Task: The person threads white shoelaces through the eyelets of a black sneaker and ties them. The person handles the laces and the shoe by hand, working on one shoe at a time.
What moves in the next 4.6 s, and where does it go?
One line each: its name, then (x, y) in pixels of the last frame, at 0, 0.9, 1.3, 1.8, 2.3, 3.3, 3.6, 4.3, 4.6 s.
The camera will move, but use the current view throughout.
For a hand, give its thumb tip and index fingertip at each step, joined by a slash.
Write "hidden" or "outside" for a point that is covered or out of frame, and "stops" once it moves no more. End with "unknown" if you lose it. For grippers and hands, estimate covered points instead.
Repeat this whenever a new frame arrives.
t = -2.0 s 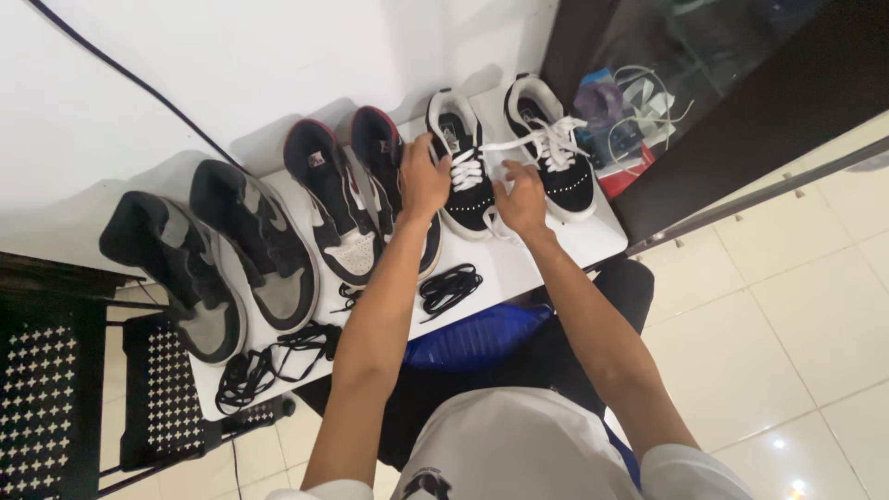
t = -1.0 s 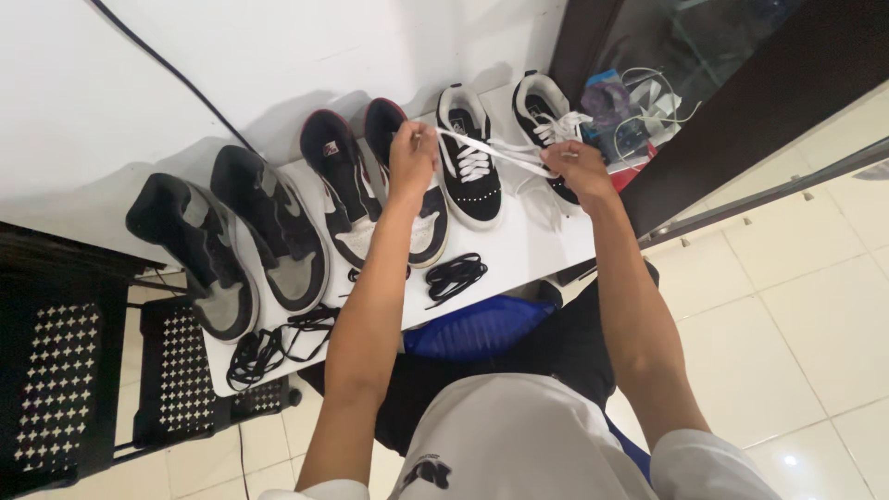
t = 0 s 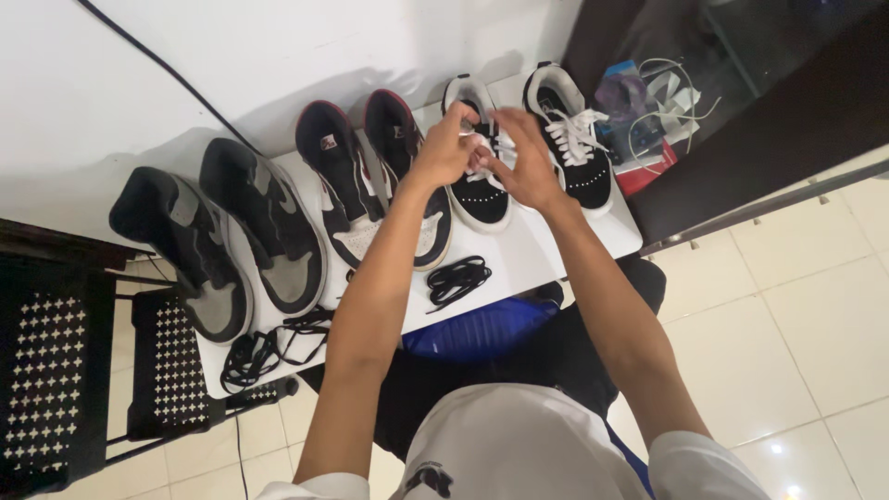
left hand: (475, 139)/(473, 124) (466, 133)/(464, 138) (463, 136)/(460, 139) (462, 151)/(465, 143) (460, 160)/(458, 159) (464, 165)/(448, 150) (448, 188)/(451, 168) (463, 170)/(462, 146) (445, 201)/(449, 194)
right hand: (487, 157)/(494, 118) (484, 138)/(484, 135) (483, 141)/(483, 139) (482, 141)/(479, 137) (477, 143)/(479, 129) (499, 162)/(491, 141) (478, 129)/(475, 107) (514, 153)/(496, 130) (511, 158)/(501, 130)

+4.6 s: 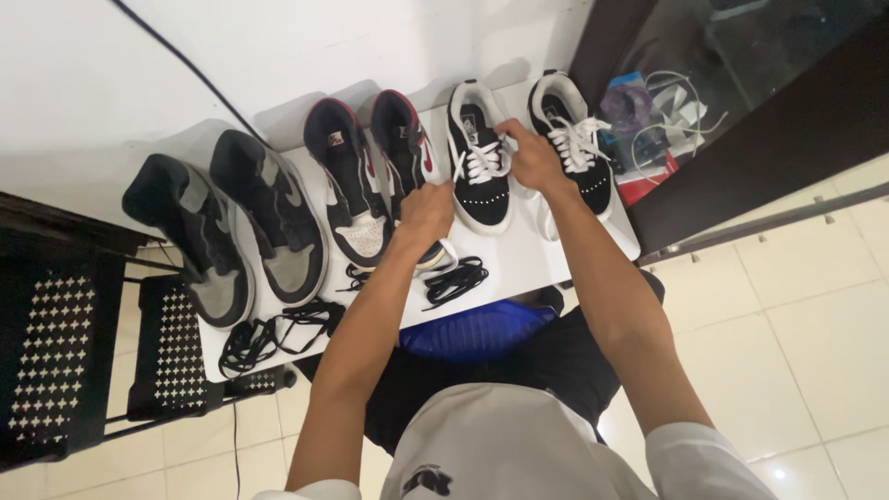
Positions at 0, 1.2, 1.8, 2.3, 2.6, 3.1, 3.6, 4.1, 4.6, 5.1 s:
left hand: (443, 200)/(447, 194) (446, 163)/(445, 162) (475, 186)/(474, 171) (466, 183)/(457, 158) (467, 185)/(456, 160) (471, 186)/(458, 159) (444, 170)/(434, 164) (457, 170)/(460, 170) (425, 145)/(426, 123) (409, 196)/(419, 194)
right hand: (510, 159)/(500, 132) (519, 167)/(510, 156) (485, 179)/(483, 157) (481, 185)/(495, 153) (488, 182)/(497, 152) (487, 182)/(497, 158) (484, 185)/(488, 168) (478, 163)/(465, 182) (459, 206)/(455, 217) (498, 177)/(489, 176)

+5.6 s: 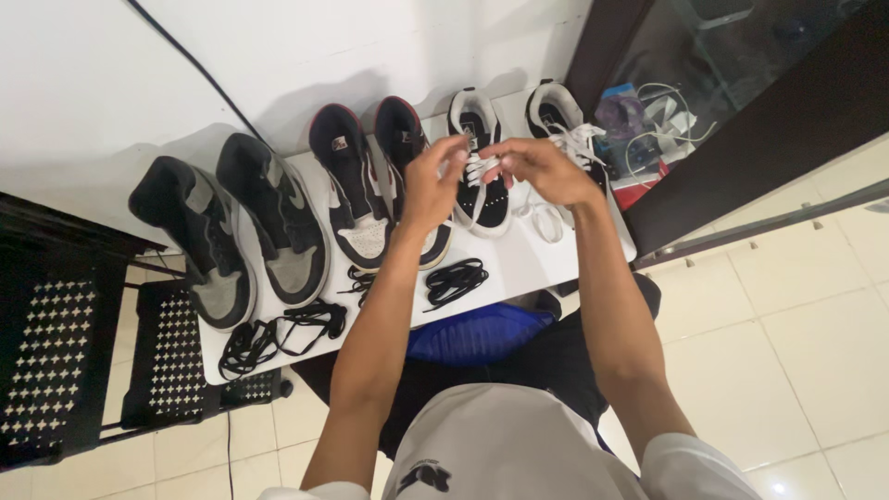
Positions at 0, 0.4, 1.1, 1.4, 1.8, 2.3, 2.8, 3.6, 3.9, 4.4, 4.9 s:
left hand: (462, 155)/(463, 140) (480, 174)/(483, 177) (475, 147)/(474, 140) (486, 136)/(486, 132) (488, 133)/(490, 130) (489, 137)/(491, 132) (491, 144)/(489, 134) (474, 140)/(480, 137) (477, 159)/(486, 136) (471, 152)/(490, 133) (478, 151)/(497, 133)
right hand: (503, 164)/(485, 158) (486, 179)/(496, 177) (490, 159)/(502, 141) (491, 158)/(502, 136) (494, 157)/(505, 134) (497, 152)/(504, 136) (525, 137)/(525, 138) (534, 223)/(534, 231) (517, 194)/(535, 179) (505, 155)/(511, 144) (512, 158)/(519, 144)

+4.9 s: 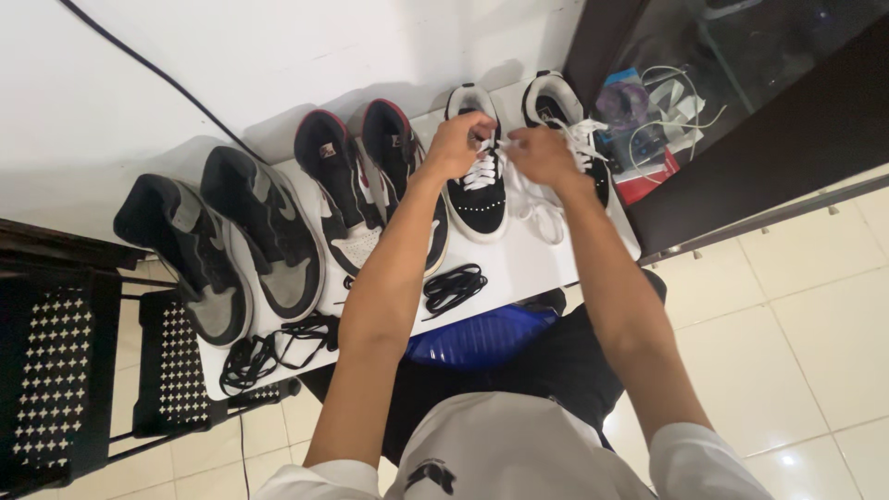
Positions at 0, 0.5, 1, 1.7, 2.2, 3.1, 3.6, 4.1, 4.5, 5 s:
white shoelace: (481, 168) (478, 165) (478, 163) (484, 168) (489, 161) (490, 168) (488, 163) (481, 149) stops
black low-top sneaker with white trim: (476, 164) (471, 162) (474, 160) (479, 164) (477, 156) (483, 160) (480, 157) (474, 152) (475, 143) (475, 143)
left hand: (474, 147)/(492, 127) (472, 141)/(482, 130) (468, 139)/(464, 133) (482, 146)/(489, 137) (485, 145)/(488, 139) (496, 138)/(492, 134) (489, 139)/(488, 133) (488, 158)/(463, 115) (514, 187)/(525, 159) (513, 212)/(523, 205)
right hand: (509, 152)/(515, 138) (524, 156)/(518, 161) (533, 145)/(546, 162) (500, 140)/(502, 129) (515, 147)/(506, 135) (514, 141)/(518, 142) (514, 138)/(515, 130) (532, 128)/(533, 109) (536, 91)/(536, 71) (542, 168)/(545, 160)

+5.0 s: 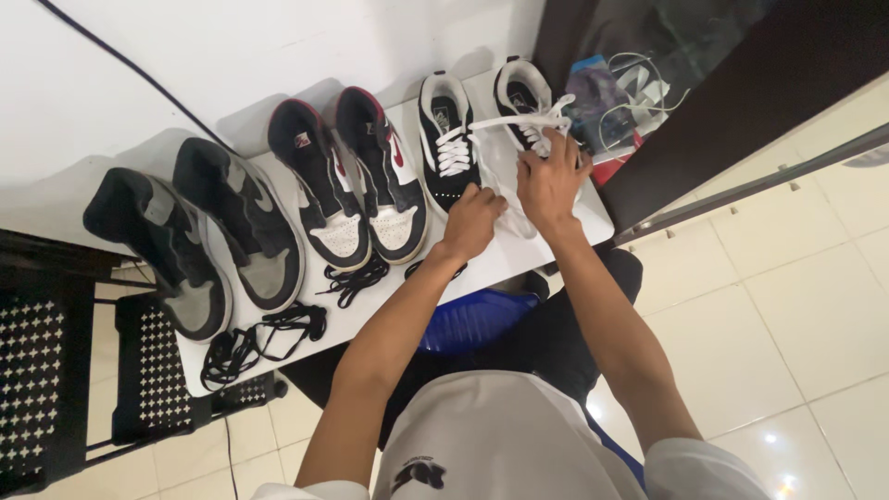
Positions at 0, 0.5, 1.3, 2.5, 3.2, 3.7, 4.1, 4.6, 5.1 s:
black low-top sneaker with white trim: (449, 144) (449, 144) (453, 155) (452, 155) (456, 156) (457, 162) (456, 160) stops
left hand: (493, 213)/(503, 205) (484, 195)/(479, 185) (439, 130)/(423, 130) (438, 147)/(434, 142) (435, 148)/(431, 145) (429, 176)/(422, 179) (408, 189)/(400, 188) (409, 179)/(413, 177) (435, 158)/(423, 134)
right hand: (520, 168)/(522, 159) (487, 178)/(493, 162) (463, 130)/(453, 124) (447, 140)/(447, 132) (448, 142)/(451, 131) (453, 144)/(457, 108) (474, 129)/(457, 106) (474, 140)/(466, 131) (475, 137)/(460, 121)

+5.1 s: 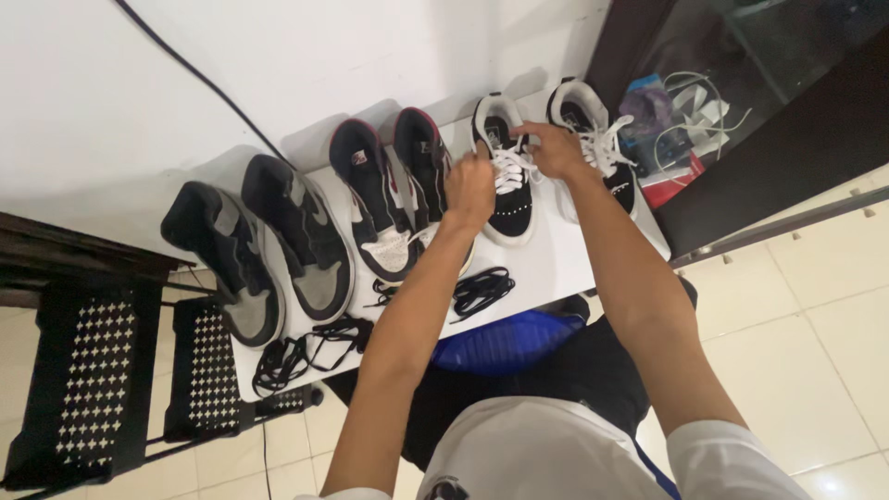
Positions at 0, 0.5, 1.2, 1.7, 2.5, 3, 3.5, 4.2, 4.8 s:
white shoelace: (508, 169) (507, 171) (507, 169) (509, 172) (507, 173) (507, 171) (509, 171) (520, 172) (531, 169)
left hand: (489, 169)/(479, 146) (444, 199)/(440, 187) (467, 168)/(469, 159) (482, 168)/(476, 159) (473, 167)/(470, 170) (462, 159)/(462, 160) (457, 155)/(454, 158) (454, 177)/(459, 172) (472, 215)/(474, 189)
right hand: (528, 150)/(514, 134) (530, 152)/(515, 134) (525, 157)/(513, 131) (529, 152)/(516, 133) (529, 154)/(530, 126) (536, 156)/(535, 141) (555, 175)/(548, 174) (576, 193)/(578, 187) (549, 223)/(550, 216)

